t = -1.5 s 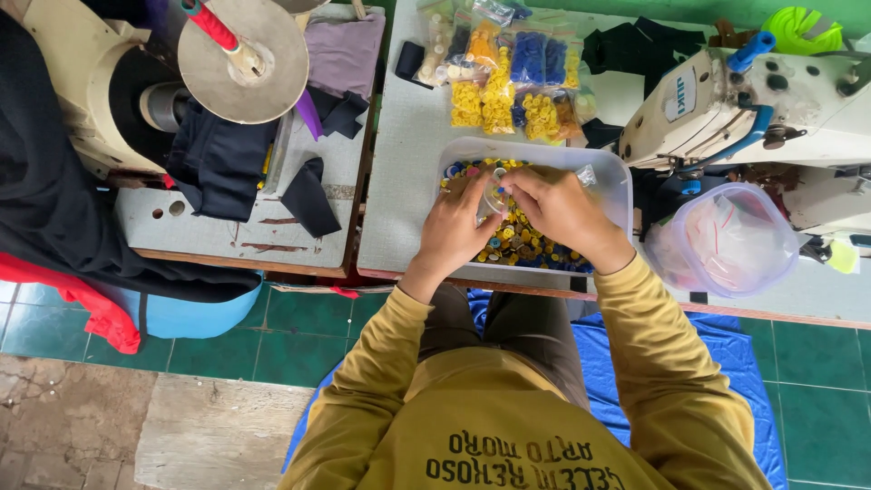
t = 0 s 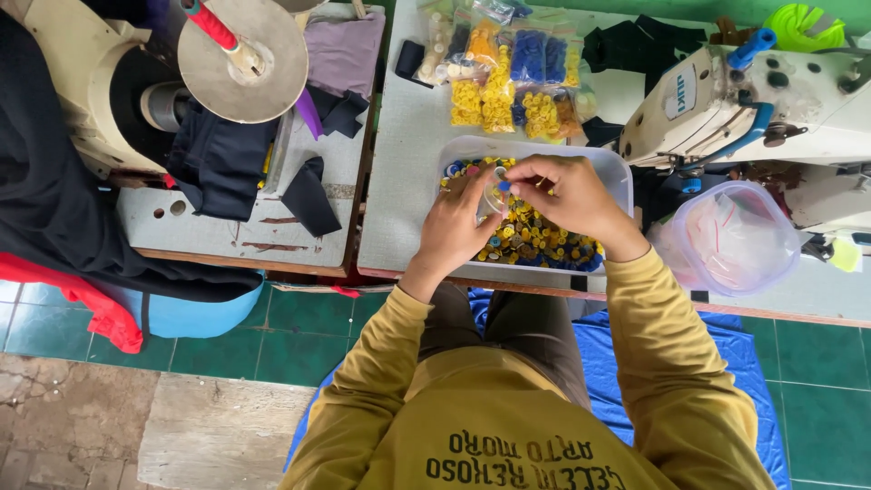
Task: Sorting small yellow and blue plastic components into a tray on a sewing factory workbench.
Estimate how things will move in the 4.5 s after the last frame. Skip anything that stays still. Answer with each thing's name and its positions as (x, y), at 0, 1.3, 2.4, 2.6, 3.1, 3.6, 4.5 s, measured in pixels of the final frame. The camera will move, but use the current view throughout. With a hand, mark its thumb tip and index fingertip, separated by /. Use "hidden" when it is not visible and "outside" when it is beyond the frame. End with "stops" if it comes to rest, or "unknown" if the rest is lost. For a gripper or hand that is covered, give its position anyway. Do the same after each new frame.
clear zip bag with tan buttons: hidden (581, 202) (582, 175) stops
right hand: (514, 187)/(505, 179) (595, 178)/(588, 178) (571, 270)/(585, 239) (566, 268)/(570, 241) (533, 185)/(524, 174) (531, 214)/(520, 206) (524, 192)/(512, 182)

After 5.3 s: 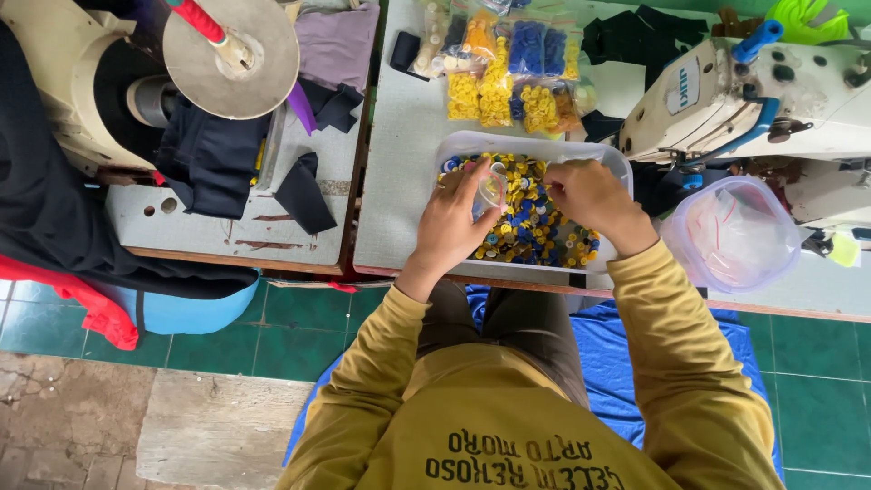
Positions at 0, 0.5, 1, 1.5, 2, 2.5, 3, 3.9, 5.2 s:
right hand: (555, 186)/(549, 186) (554, 180)/(547, 179) (543, 197)/(537, 194) (537, 182)/(531, 178) (543, 172)/(536, 174) (533, 178)/(535, 173) (534, 170)/(528, 167) (539, 182)/(529, 181) (522, 184)/(518, 168)

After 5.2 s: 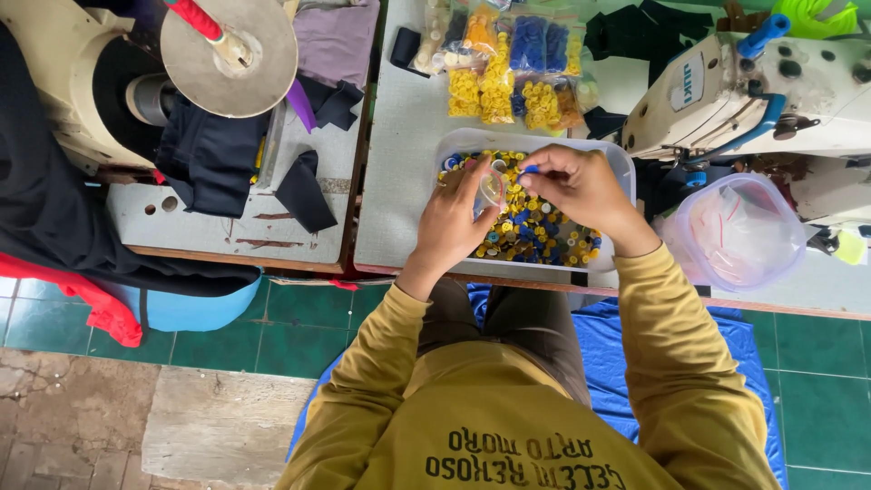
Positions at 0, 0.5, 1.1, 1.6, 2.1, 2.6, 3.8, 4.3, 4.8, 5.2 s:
right hand: (524, 182)/(520, 166) (501, 183)/(492, 170) (526, 210)/(524, 208) (522, 190)/(516, 180) (524, 172)/(515, 163) (519, 200)/(519, 200) (525, 173)/(515, 165) (535, 214)/(532, 210) (546, 188)/(544, 188) (541, 221)/(533, 225)

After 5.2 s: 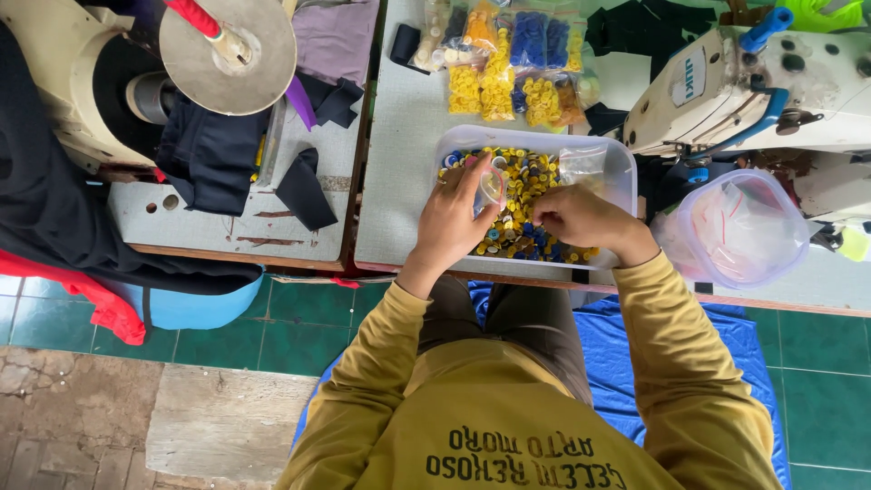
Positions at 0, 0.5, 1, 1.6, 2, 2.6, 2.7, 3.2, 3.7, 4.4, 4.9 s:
small blue button: hidden hidden hidden hidden (535, 213) (515, 179) (504, 180) hidden hidden hidden hidden
right hand: (542, 218)/(534, 222) (537, 209)/(533, 208) (512, 184)/(501, 177) (537, 232)/(520, 222) (535, 217)/(528, 214) (518, 183)/(511, 175) (510, 180)/(500, 176) (534, 227)/(524, 220) (552, 218)/(546, 220) (543, 205)/(535, 202) (511, 189)/(495, 187)

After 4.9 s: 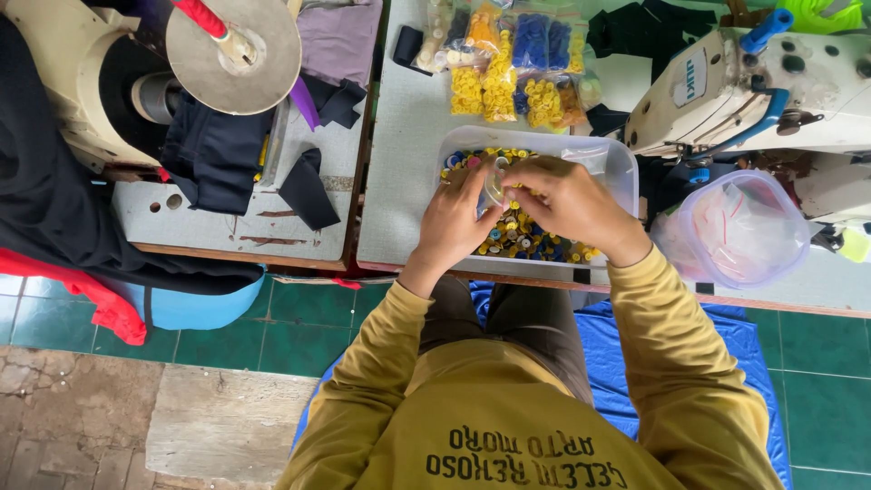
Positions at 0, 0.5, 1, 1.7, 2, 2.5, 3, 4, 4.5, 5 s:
right hand: (513, 188)/(498, 186) (544, 230)/(538, 224) (581, 197)/(574, 198) (558, 216)/(554, 213) (554, 216)/(549, 214) (559, 204)/(553, 200) (517, 184)/(498, 185) (557, 220)/(549, 222) (544, 230)/(540, 227) (547, 217)/(542, 218)

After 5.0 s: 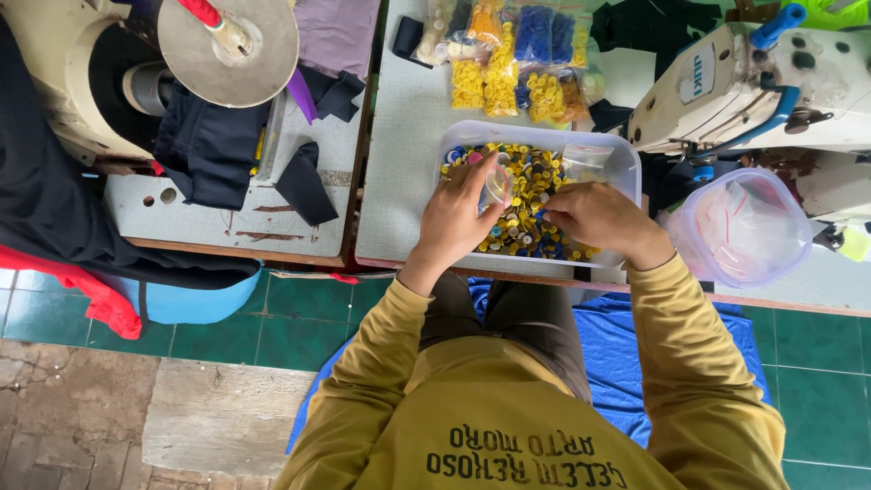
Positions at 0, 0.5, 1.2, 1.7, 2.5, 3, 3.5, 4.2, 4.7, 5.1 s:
small blue button: (542, 212) (528, 179) hidden hidden hidden hidden hidden hidden hidden hidden
right hand: (548, 214)/(542, 214) (533, 184)/(526, 178) (540, 212)/(533, 203) (549, 247)/(538, 248) (544, 210)/(540, 218) (538, 229)/(536, 224) (545, 218)/(539, 214) (512, 180)/(497, 178) (535, 189)/(521, 189) (551, 188)/(543, 183)

